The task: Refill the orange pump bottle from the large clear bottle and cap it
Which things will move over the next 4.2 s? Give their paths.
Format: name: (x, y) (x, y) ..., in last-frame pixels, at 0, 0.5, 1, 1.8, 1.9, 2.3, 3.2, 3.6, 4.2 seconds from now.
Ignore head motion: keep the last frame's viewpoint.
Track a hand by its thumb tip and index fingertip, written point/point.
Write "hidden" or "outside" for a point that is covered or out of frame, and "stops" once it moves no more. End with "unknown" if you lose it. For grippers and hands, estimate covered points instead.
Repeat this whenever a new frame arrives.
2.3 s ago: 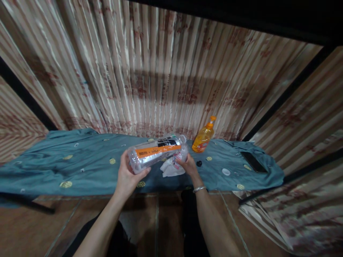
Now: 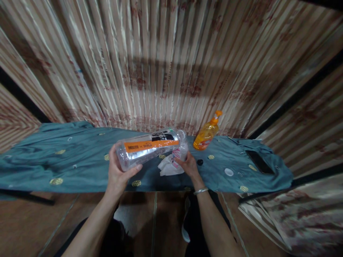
left hand: (142, 163)/(121, 143) (143, 162)/(122, 143) (144, 166)/(121, 144) (144, 161)/(121, 144) (144, 162)/(122, 144) (144, 162)/(122, 143) (143, 166)/(120, 144) (139, 169)/(118, 145) (137, 171)/(119, 145)

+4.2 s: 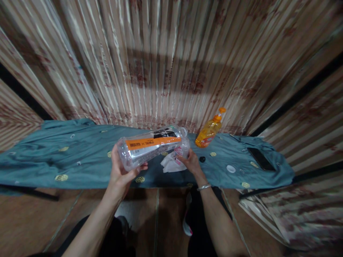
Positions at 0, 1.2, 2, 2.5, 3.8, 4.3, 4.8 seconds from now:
left hand: (142, 167)/(123, 141) (144, 165)/(123, 141) (144, 164)/(123, 139) (143, 164)/(123, 139) (141, 164)/(118, 136) (141, 161)/(129, 146) (140, 162)/(128, 146)

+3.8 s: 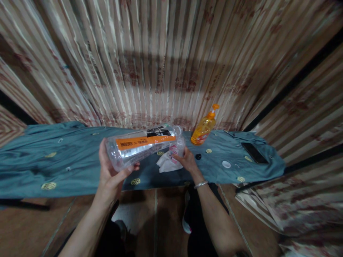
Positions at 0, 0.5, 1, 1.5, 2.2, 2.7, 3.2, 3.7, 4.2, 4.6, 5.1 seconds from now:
left hand: (134, 166)/(108, 138) (134, 163)/(121, 148) (133, 163)/(121, 147) (134, 163)/(121, 148) (135, 162)/(121, 147) (136, 162)/(122, 147) (136, 163)/(121, 143) stops

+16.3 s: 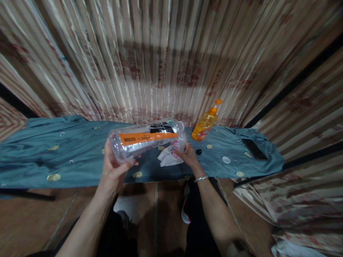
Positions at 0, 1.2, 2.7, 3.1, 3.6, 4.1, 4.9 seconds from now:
large clear bottle with orange and black label: (146, 139) (147, 138) (144, 141) (144, 142) (144, 144) stops
left hand: (136, 159)/(120, 133) (139, 155)/(124, 142) (133, 155)/(126, 143) (133, 154)/(127, 146) (135, 156)/(124, 142) (136, 157)/(123, 143) (139, 158)/(123, 145)

